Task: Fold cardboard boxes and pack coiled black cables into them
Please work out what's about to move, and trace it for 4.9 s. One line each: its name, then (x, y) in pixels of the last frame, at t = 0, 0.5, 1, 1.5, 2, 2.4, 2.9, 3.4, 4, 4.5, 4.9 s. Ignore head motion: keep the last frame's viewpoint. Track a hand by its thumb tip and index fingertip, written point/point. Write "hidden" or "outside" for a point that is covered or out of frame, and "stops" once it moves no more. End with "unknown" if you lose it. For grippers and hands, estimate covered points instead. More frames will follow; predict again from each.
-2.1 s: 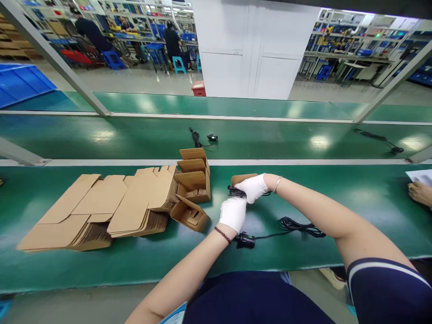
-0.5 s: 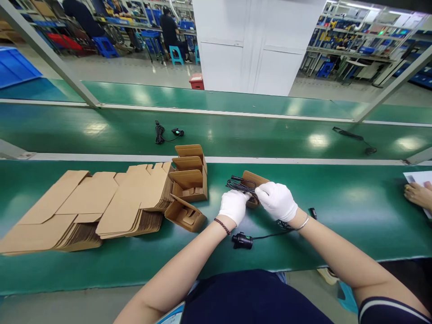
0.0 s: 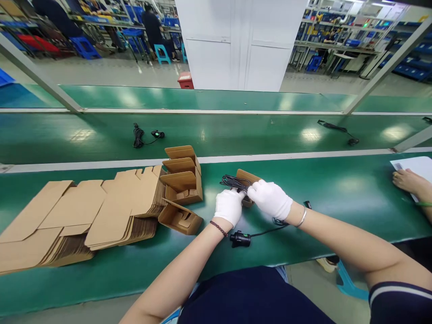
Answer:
small brown cardboard box: (247, 185) (246, 180) (237, 195) (233, 191) (240, 182) (246, 182) (251, 181) (259, 182) (232, 140) (209, 126) (209, 126)
coiled black cable with small pump: (235, 184) (232, 179) (226, 181) (225, 188) (230, 188) (244, 186) (249, 191) (256, 189) (230, 143) (208, 128) (208, 128)
small brown cardboard box: (180, 218) (180, 218) (180, 218) (180, 218) (180, 218) (180, 218) (180, 218) (180, 218) (180, 218) (180, 218) (222, 216)
coiled black cable with small pump: (340, 131) (340, 131) (340, 131) (340, 131) (340, 131) (340, 131) (340, 131) (340, 131) (340, 131) (273, 129) (270, 132)
left hand: (239, 198)/(241, 197) (236, 196)/(235, 195) (240, 200)/(239, 198) (239, 200)/(240, 200) (239, 202)/(239, 199) (240, 204)/(240, 198) (236, 193)/(238, 196) (237, 201)/(242, 199) (229, 224)/(234, 216) unknown
right hand: (253, 194)/(254, 196) (240, 195)/(239, 194) (242, 186)/(233, 176) (243, 191)/(242, 187) (243, 193)/(242, 194) (253, 188)/(249, 189) (248, 195)/(248, 197) (253, 194)/(253, 198) (238, 156)/(234, 152) (275, 143)/(274, 139) (268, 147)/(268, 143)

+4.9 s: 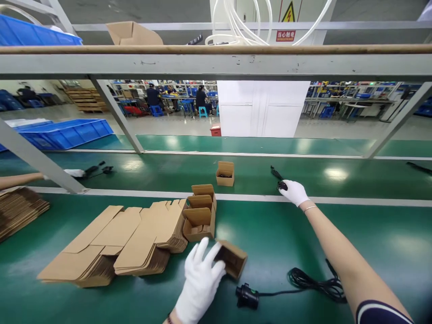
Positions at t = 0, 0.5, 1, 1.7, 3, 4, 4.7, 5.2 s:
small brown cardboard box: (232, 259) (254, 206) (254, 206) (254, 206) (263, 211) stops
coiled black cable with small pump: (279, 179) (274, 245) (265, 257) (250, 234) (253, 213) (251, 207) (267, 213) (263, 210)
left hand: (220, 259)/(221, 264) (282, 239)/(278, 218) (234, 214)/(229, 204) (248, 227)/(239, 213) (253, 231)/(256, 229) (253, 204)/(248, 203) (256, 211)/(257, 215) (250, 210)/(251, 213)
right hand: (281, 189)/(281, 185) (276, 224)/(270, 208) (292, 245)/(269, 235) (261, 228)/(258, 216) (265, 212)/(265, 212) (267, 217)/(260, 214) (269, 212)/(271, 213) (269, 214)/(270, 213)

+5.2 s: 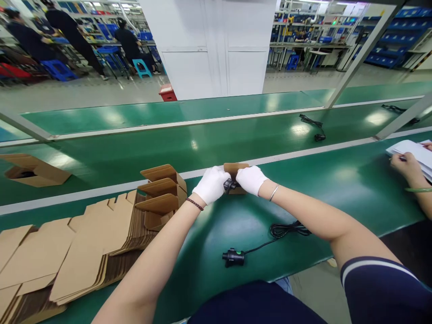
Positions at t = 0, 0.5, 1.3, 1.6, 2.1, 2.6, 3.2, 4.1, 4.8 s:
small brown cardboard box: (236, 178) (234, 179) (234, 181) (235, 182) (235, 177) (231, 175) (230, 181) (223, 183) (178, 142)
coiled black cable with small pump: (231, 184) (230, 195) (226, 215) hidden (231, 201) (220, 185) (215, 197) (207, 198) (159, 145)
left hand: (223, 183)/(224, 185) (229, 188)/(232, 188) (227, 185)/(227, 180) (234, 180)/(230, 171) (238, 184)/(220, 164) (234, 187)/(223, 171) (233, 187)/(232, 175) (232, 189)/(222, 172) (188, 230)/(185, 220)
right hand: (244, 181)/(245, 180) (245, 183)/(241, 182) (239, 182)/(236, 181) (237, 182)/(230, 174) (247, 171)/(241, 166) (236, 181)/(235, 180) (239, 184)/(236, 185) (236, 189)/(232, 185) (214, 157)/(209, 149)

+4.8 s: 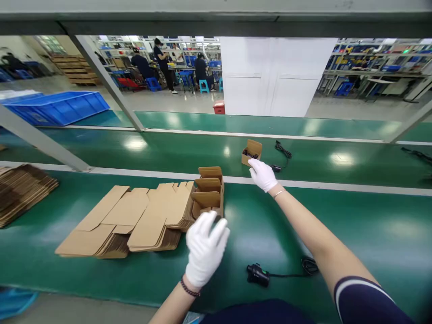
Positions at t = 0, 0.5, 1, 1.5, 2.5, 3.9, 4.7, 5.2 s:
small brown cardboard box: (252, 154) (98, 169) stops
coiled black cable with small pump: (250, 156) (93, 163) stops
small brown cardboard box: (206, 204) (244, 211) (240, 203) stops
coiled black cable with small pump: (281, 156) (271, 156) (276, 183) (283, 241) (268, 233) (258, 240) (258, 229) (254, 231)
left hand: (223, 228)/(223, 218) (243, 219)/(241, 221) (283, 212)/(274, 190) (236, 196)/(246, 188) (263, 227)/(255, 205) (264, 244)/(255, 237) (255, 229)/(239, 203) (254, 238)/(252, 215)
right hand: (253, 169)/(250, 160) (262, 171)/(266, 166) (282, 185)/(280, 188) (315, 247)/(283, 231) (284, 212)/(270, 213) (259, 234)/(261, 215) (256, 232)/(260, 213) (256, 235)/(257, 206)

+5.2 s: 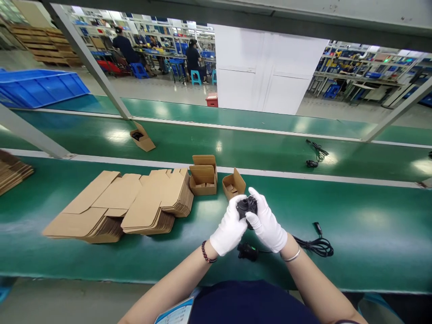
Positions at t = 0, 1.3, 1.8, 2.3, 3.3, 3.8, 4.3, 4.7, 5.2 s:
small brown cardboard box: (234, 184) (232, 186) (249, 200) (250, 195) (252, 196) (253, 193) (251, 194) (252, 196) (254, 198)
coiled black cable with small pump: (247, 208) (270, 194) (273, 186) (245, 197) (245, 199) (245, 196) stops
left hand: (246, 217)/(245, 198) (231, 176)/(235, 164) (245, 193)/(232, 169) (252, 209)/(248, 193) (252, 210)/(247, 196) (248, 196)/(245, 185) (250, 193)/(246, 189) (247, 194)/(243, 187) (249, 198)/(247, 191)
right hand: (248, 213)/(250, 189) (279, 183)/(270, 179) (270, 191)/(277, 173) (249, 200)/(244, 188) (250, 202)/(247, 197) (248, 203)/(248, 200) (251, 200)/(253, 201) (249, 196)/(252, 198) (250, 200)/(253, 203)

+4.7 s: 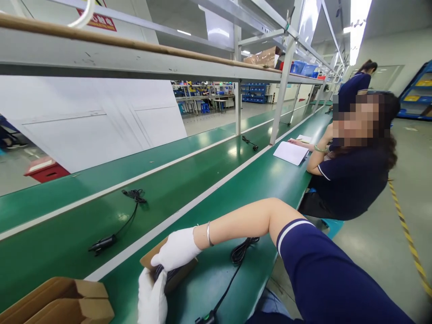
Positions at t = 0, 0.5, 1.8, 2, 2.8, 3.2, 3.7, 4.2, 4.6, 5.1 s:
small brown cardboard box: (169, 265) (170, 267) (173, 266) (169, 270) (176, 266) (180, 264) (183, 264) (185, 262) (184, 259) (179, 264)
coiled black cable with small pump: (159, 271) (157, 275) (167, 279) (168, 280) (171, 285) (175, 277) (190, 284) (178, 276) (176, 270) (171, 278)
left hand: (161, 268)/(155, 261) (165, 274)/(161, 263) (188, 279)/(161, 260) (188, 279)/(164, 257) (189, 281)/(161, 260) (191, 282)/(169, 259) (193, 277)/(171, 259) (186, 278)/(177, 260) (189, 279)/(177, 261) (191, 283)/(178, 266)
right hand: (162, 273)/(167, 270) (167, 275)/(174, 272) (177, 268)/(183, 270) (178, 271)/(182, 272) (180, 278)/(182, 277) (182, 271)/(185, 274) (188, 276)/(188, 276) (183, 290)/(188, 280) (182, 288)/(186, 276) (179, 283)/(189, 272)

